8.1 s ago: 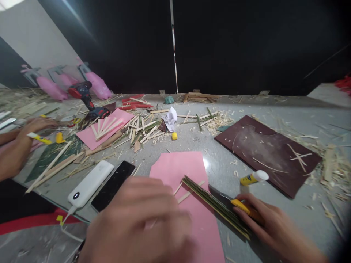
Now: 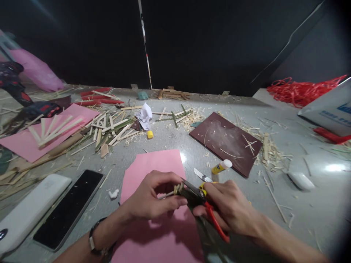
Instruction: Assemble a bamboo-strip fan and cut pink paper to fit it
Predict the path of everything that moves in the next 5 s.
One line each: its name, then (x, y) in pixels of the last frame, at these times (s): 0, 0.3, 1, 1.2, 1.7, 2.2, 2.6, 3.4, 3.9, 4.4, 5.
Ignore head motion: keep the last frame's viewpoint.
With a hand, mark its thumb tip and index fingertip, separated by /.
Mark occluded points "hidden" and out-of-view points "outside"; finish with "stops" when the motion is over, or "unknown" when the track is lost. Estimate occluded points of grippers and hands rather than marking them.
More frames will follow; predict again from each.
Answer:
red and yellow scissors: (208, 206) (212, 196) (200, 173) (200, 169) (220, 221) (206, 210) (202, 209) (200, 220) stops
bamboo-strip fan frame: (191, 197) (198, 206) (194, 195) (198, 201) (190, 188) (193, 179) (191, 178) (201, 186) stops
thin round wooden stick: (167, 195) (167, 196) (164, 184) (163, 181) (162, 175) (161, 176) (160, 178) (163, 193) (160, 196) (164, 193) (164, 194)
left hand: (188, 202)/(190, 197) (187, 205)/(188, 193) (180, 180)/(177, 177) (181, 179)/(181, 174) (173, 176)/(172, 170) (172, 171)/(171, 170) (172, 173)/(171, 175) (175, 187)/(178, 189) (175, 188)/(180, 192) stops
right hand: (193, 209)/(209, 209) (195, 204)/(212, 202) (197, 176)/(207, 181) (196, 166)/(203, 177) (212, 223)/(215, 240) (195, 213)/(191, 224) (191, 207)/(189, 217) (192, 213)/(194, 232) (193, 219)/(202, 236) (191, 215)/(201, 233) (191, 234)/(200, 239)

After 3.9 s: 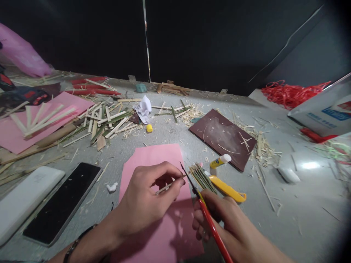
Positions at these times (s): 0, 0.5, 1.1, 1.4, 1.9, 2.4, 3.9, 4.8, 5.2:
red and yellow scissors: (205, 210) (205, 210) (206, 210) (207, 211) (210, 211) (211, 216) (212, 215) (221, 196) (197, 204)
bamboo-strip fan frame: (203, 180) (204, 180) (205, 180) (206, 182) (207, 184) (210, 189) (210, 184) (186, 153) (186, 153)
thin round wooden stick: (166, 188) (169, 184) (170, 186) (172, 186) (176, 185) (189, 182) (197, 192) (154, 155) (155, 160)
left hand: (180, 180)/(186, 183) (180, 179)/(186, 183) (179, 181)/(186, 183) (181, 181)/(187, 186) (180, 183)/(186, 190) (182, 190)/(193, 195) (185, 198)/(197, 196) (168, 162)/(170, 167) (208, 207)/(205, 197)
right hand: (198, 209)/(206, 225) (195, 206)/(203, 222) (197, 223)/(204, 227) (199, 210)/(202, 225) (198, 207)/(204, 221) (195, 245)/(203, 217) (206, 203)/(212, 217) (209, 196)/(216, 203) (197, 212)/(193, 209)

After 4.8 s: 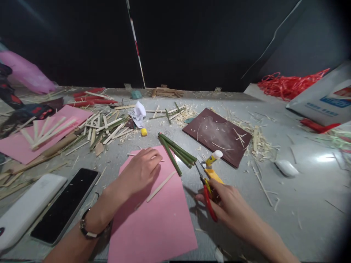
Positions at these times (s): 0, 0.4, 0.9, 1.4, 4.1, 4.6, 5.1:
red and yellow scissors: (207, 191) (182, 201) (173, 201) (176, 200) (21, 174) stops
bamboo-strip fan frame: (175, 152) (175, 152) (175, 152) (175, 152) (179, 155) (180, 156) (180, 130)
thin round wooden stick: (144, 157) (151, 165) stops
left hand: (159, 162)/(161, 168) (192, 202)/(193, 194) (184, 200)/(186, 204) (186, 203)/(186, 216) (168, 151)/(171, 143) (172, 152)/(174, 145) (172, 141)/(174, 146)
right hand: (200, 193)/(208, 200) (185, 208)/(182, 206) (188, 209)/(177, 201) (194, 209)/(196, 190) unknown

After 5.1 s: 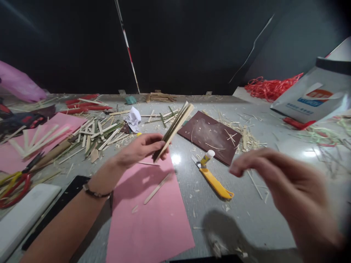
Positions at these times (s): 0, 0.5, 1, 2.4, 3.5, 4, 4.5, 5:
bamboo-strip fan frame: (173, 132) (182, 161) (184, 162) (181, 161) (138, 167) (105, 177) (93, 183) (83, 179)
yellow and white glue stick: (207, 157) (207, 157) (207, 157) (207, 157) (207, 157) (206, 157) (216, 144) (213, 144)
left hand: (167, 143)/(170, 147) (183, 171)/(189, 172) (180, 170)/(183, 171) (179, 172)/(180, 171) (138, 174)/(137, 172) (114, 188)/(107, 183) (100, 193)/(95, 189) (92, 187)/(86, 187)
right hand: (246, 153)/(233, 164) (180, 164)/(182, 163) (185, 162)/(182, 162) (194, 162)/(188, 156) (188, 180)/(183, 173) (206, 156)/(208, 151) (212, 142)/(217, 137) (165, 183)/(156, 170)

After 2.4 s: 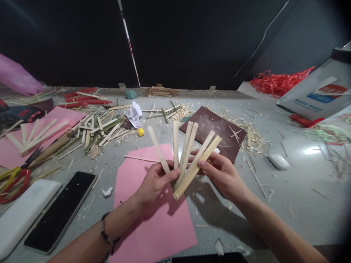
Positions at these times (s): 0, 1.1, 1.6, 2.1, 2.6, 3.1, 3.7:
bamboo-strip fan frame: (184, 159) (140, 165) (106, 175) (95, 180) (84, 177) (92, 176) (101, 176)
thin round wooden stick: (142, 159) (142, 159) (142, 159) (142, 159) (142, 159) (140, 156) (160, 143)
flat bamboo strip: (160, 186) (160, 186) (160, 186) (160, 186) (160, 186) (150, 172) hidden
pink paper sheet with a cut corner: (154, 207) (154, 207) (154, 207) (154, 207) (154, 207) (142, 194) (145, 194)
yellow and white glue stick: (215, 151) (215, 151) (211, 155) (220, 141) stops
left hand: (183, 171)/(184, 170) (140, 173)/(139, 170) (115, 186)/(108, 181) (101, 191)/(95, 187) (92, 186)/(87, 184) unknown
right hand: (199, 161)/(192, 154) (192, 179)/(186, 171) (210, 154)/(212, 149) (216, 140)/(222, 134) (167, 181)/(158, 168) (156, 167)/(149, 163) (165, 149)/(166, 144)

